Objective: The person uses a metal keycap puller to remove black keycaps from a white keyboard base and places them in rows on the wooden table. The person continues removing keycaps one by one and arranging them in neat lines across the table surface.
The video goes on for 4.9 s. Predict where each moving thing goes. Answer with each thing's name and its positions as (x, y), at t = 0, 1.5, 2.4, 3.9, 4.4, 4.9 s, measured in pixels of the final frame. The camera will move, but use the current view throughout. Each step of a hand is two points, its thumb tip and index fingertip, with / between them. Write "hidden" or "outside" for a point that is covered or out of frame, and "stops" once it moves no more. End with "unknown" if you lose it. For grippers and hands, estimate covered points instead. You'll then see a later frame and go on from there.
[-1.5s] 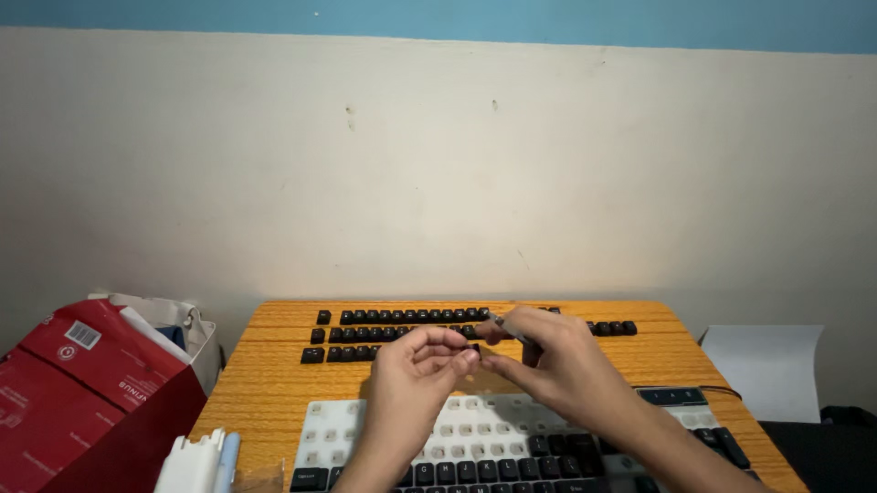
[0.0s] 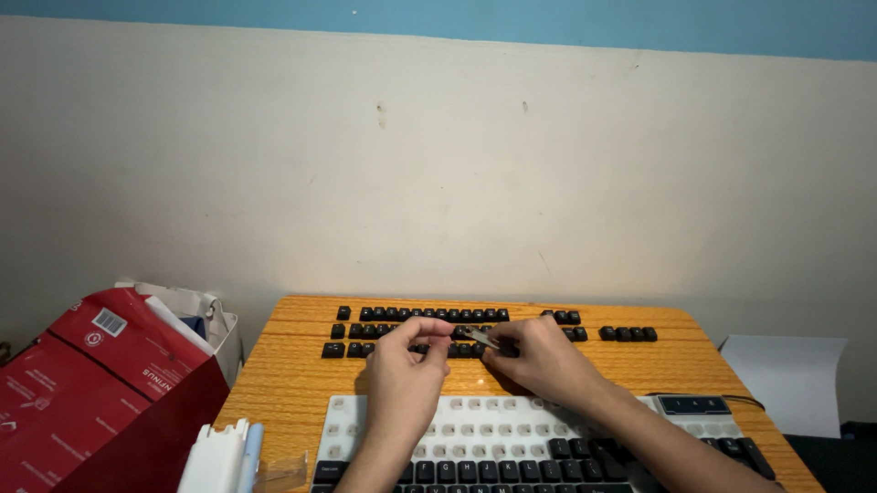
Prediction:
metal keycap puller with black handle: (493, 342) (589, 385) (585, 401) (614, 376) (598, 379) (592, 381)
small black keycap: (559, 448) (559, 448) hidden (544, 401) (546, 410) (548, 407)
left hand: (445, 341)/(449, 331) (555, 445)/(565, 425) (554, 455)/(545, 452) (542, 406)/(540, 392) (540, 414)/(548, 396) (552, 423)/(557, 387)
right hand: (487, 355)/(494, 353) (587, 395)/(578, 379) (582, 424)/(562, 404) (624, 380)/(609, 359) (609, 380)/(596, 365) (613, 375)/(589, 368)

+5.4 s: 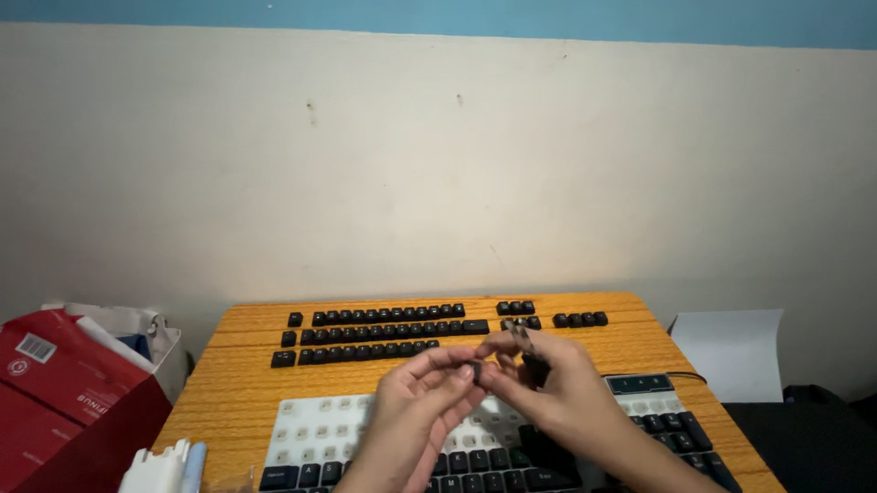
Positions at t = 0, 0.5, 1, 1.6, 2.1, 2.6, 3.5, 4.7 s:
metal keycap puller with black handle: (533, 362) (501, 319) (461, 331) (457, 338) (468, 318) (549, 356) (546, 370) (571, 351)
small black keycap: (473, 370) (465, 331) (446, 347) stops
small black keycap: (528, 434) (528, 434) (528, 434) (528, 434) (528, 434) (528, 434) (528, 434) (525, 411)
left hand: (466, 371)/(474, 356) (430, 336)/(431, 328) (402, 355)/(405, 329) (402, 357)/(405, 332) (405, 355)/(408, 336) (540, 461)/(513, 392) (530, 437)/(523, 406) (528, 419)/(512, 406)
right hand: (483, 375)/(480, 351) (470, 343)/(476, 329) (455, 354)/(462, 347) (449, 357)/(455, 341) (452, 329)/(454, 329) (543, 324)/(532, 348) (534, 394)/(526, 381) (564, 354)/(553, 356)

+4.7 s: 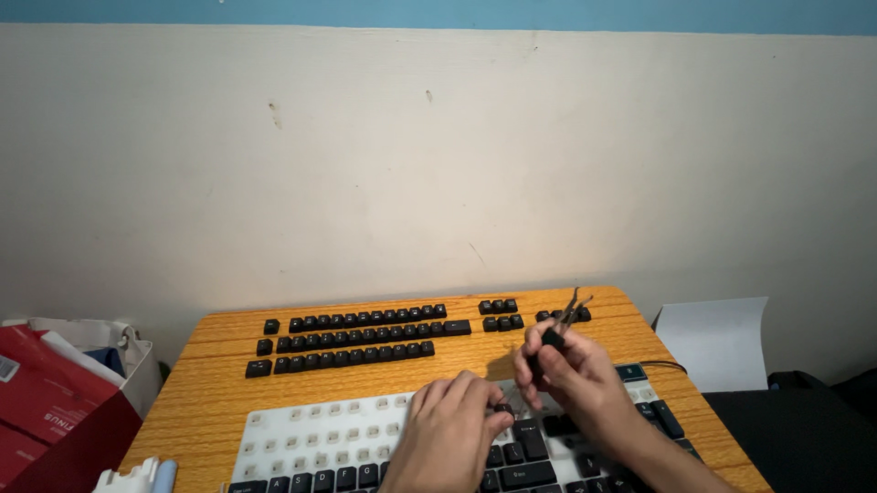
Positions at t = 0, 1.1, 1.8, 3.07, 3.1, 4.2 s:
metal keycap puller with black handle: (548, 348) (527, 346) (513, 360) (477, 318) (475, 318) (455, 339)
small black keycap: (503, 411) (465, 373) (458, 364) (449, 339) (449, 340) (441, 347)
left hand: (507, 419)/(491, 405) (463, 391)/(466, 360) (448, 372)/(456, 358) (409, 355)/(409, 332) (406, 356)/(407, 334) (402, 361)/(408, 346)
right hand: (541, 351)/(531, 354) (531, 333)/(511, 336) (532, 350)/(510, 351) (459, 349)/(463, 334) (460, 350)/(466, 335) (445, 356)/(452, 340)

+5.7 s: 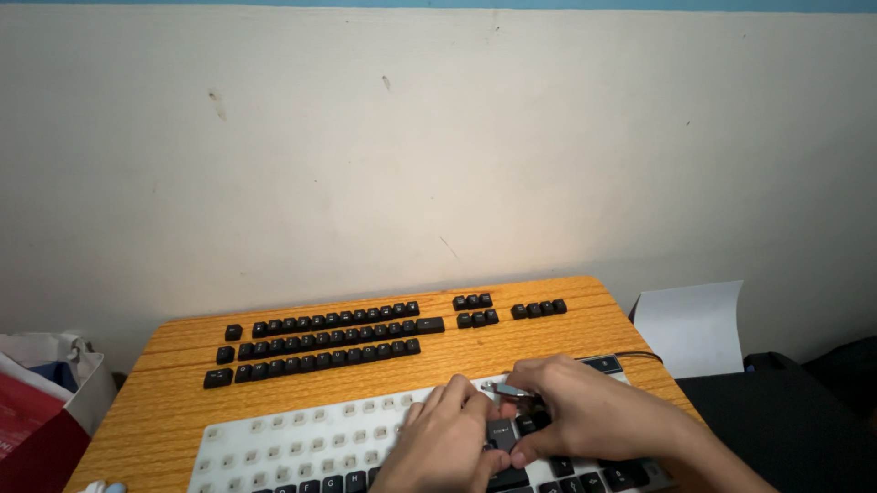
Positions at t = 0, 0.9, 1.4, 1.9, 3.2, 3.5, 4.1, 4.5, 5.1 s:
metal keycap puller with black handle: (523, 394) (529, 395) (500, 369) (462, 352) (461, 346) (509, 300) (554, 343) (549, 362) (560, 375)
large black Enter keycap: (502, 435) (505, 431) (461, 385) (426, 357) (425, 358) (429, 355) (437, 349) stops
left hand: (503, 462)/(499, 412) (504, 440)/(495, 419) (453, 367)/(455, 361) (389, 358)/(391, 329) (390, 367)/(400, 343) (434, 373)/(443, 362) (519, 401)/(529, 396) (514, 415)/(516, 412) (532, 437)/(524, 406)
right hand: (516, 471)/(519, 414) (516, 447)/(523, 422) (466, 400)/(465, 353) (440, 370)/(434, 339) (439, 363)/(441, 325) (495, 281)/(480, 304) (553, 346)/(532, 331) (543, 380)/(532, 375) (554, 389)/(536, 383)

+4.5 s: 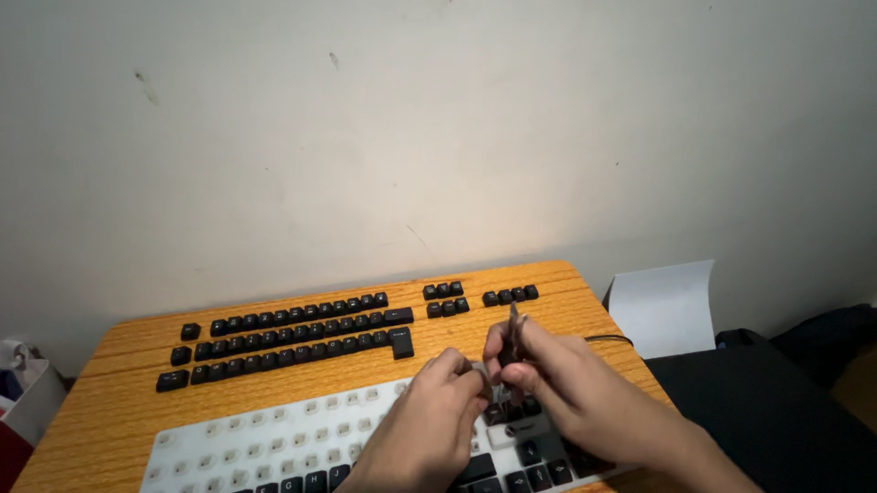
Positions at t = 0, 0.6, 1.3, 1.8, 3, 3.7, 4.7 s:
metal keycap puller with black handle: (511, 351) (525, 363) (547, 338) (524, 328) (519, 339) (496, 334) (446, 309)
small black keycap: (493, 414) (493, 414) (493, 389) (459, 357) (458, 350) (447, 349) (434, 331)
left hand: (478, 406)/(481, 402) (496, 427)/(490, 396) (502, 397)/(489, 383) (456, 360)/(458, 345) (456, 363)/(461, 339) (444, 356)/(448, 329) (352, 328)/(361, 307)
right hand: (505, 370)/(494, 365) (518, 378)/(501, 372) (542, 348)/(526, 343) (520, 332)/(502, 324) (536, 335)/(508, 332) (462, 358)/(464, 327) (443, 337)/(449, 327)

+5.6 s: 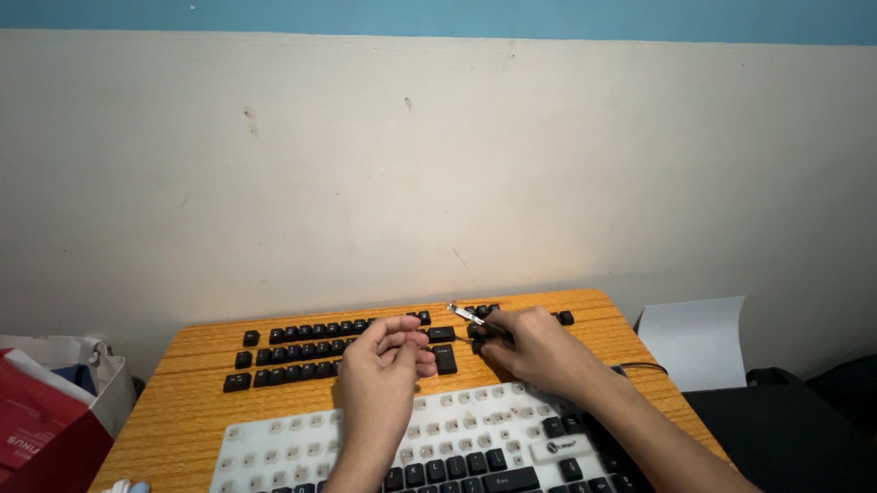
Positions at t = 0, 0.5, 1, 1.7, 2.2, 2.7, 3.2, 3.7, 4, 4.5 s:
metal keycap puller with black handle: (491, 327) (564, 304) (588, 365) (586, 387) (593, 375) (609, 358) (588, 353) (600, 338) (558, 346) (526, 312)
small black keycap: (554, 426) (554, 426) (554, 426) (554, 426) (555, 420) (539, 392) (531, 381) (526, 375) (515, 365) (507, 329)
left hand: (412, 339)/(421, 324) (522, 399)/(526, 380) (569, 436)/(554, 396) (560, 436)/(557, 405) (564, 437)/(553, 411) (552, 402)/(545, 385) (531, 386)/(535, 371) (531, 384)/(529, 361) (515, 369)/(511, 359) (470, 354)/(470, 340)
right hand: (488, 349)/(488, 333) (574, 292)/(530, 288) (588, 374)/(572, 354) (576, 404)/(564, 390) (586, 391)/(571, 385) (608, 368)/(589, 356) (584, 359)/(568, 347) (582, 341)/(572, 349) (530, 379)/(520, 354) (517, 339)/(516, 321)

